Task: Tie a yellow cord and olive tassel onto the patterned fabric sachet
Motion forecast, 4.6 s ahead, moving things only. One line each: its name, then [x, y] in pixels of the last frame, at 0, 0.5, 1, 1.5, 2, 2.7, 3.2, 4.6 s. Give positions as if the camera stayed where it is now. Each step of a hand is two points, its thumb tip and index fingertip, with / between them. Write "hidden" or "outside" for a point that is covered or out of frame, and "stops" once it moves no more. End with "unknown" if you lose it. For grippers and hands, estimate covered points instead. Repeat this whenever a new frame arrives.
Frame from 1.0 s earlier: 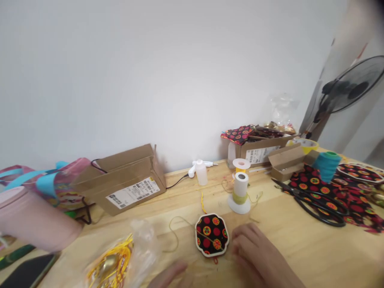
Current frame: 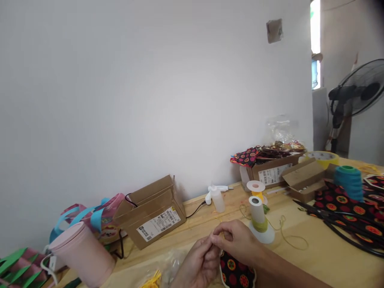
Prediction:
thin olive-gold cord: [212, 237] [217, 235] [210, 238] [218, 259] [216, 261] [213, 264] [220, 268] [207, 267]
left hand: [214, 237]/[213, 247] [207, 236]/[201, 269] [187, 228]/[195, 225] [195, 224]/[204, 210] [201, 229]/[208, 212] [194, 233]/[205, 211] [196, 230]/[201, 213] [192, 223]/[203, 222]
right hand: [214, 236]/[215, 240] [219, 224]/[226, 232] [215, 239]/[222, 246] [209, 255]/[212, 254] [210, 259]/[212, 263] [208, 263]/[209, 268] [211, 263]/[213, 264] [208, 275]/[207, 274]

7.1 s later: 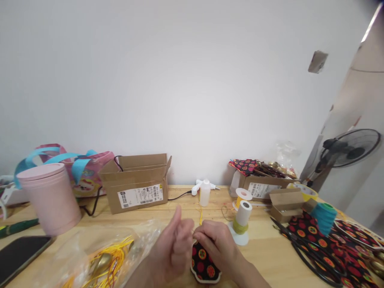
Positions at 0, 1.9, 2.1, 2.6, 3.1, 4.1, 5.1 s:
thin olive-gold cord: [194, 239] [185, 242] [191, 229] [273, 233] [226, 233] [182, 242] [196, 237]
left hand: [182, 211]/[180, 241] [177, 207]/[171, 228] [180, 208]/[172, 228] [179, 209]/[174, 224] [185, 214]/[184, 228] [182, 205]/[199, 215] [192, 223]/[216, 285]
right hand: [197, 232]/[195, 242] [300, 144]/[290, 144] [272, 154]/[259, 153] [190, 212]/[177, 227] [188, 225]/[183, 228] [185, 241]/[192, 241] [198, 226]/[196, 236]

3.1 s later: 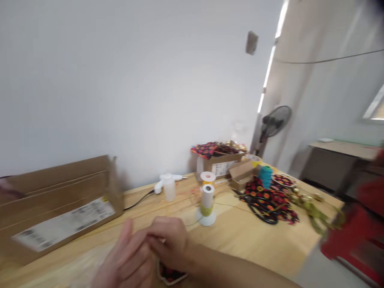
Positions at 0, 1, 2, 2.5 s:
thin olive-gold cord: [192, 226] [137, 263] [155, 249] [154, 243]
left hand: [139, 227]/[137, 246] [136, 216]/[159, 220] [152, 232]/outside unknown
right hand: [145, 239]/[141, 243] [138, 264]/[153, 255] [152, 238]/[155, 247] [153, 231]/[158, 238]

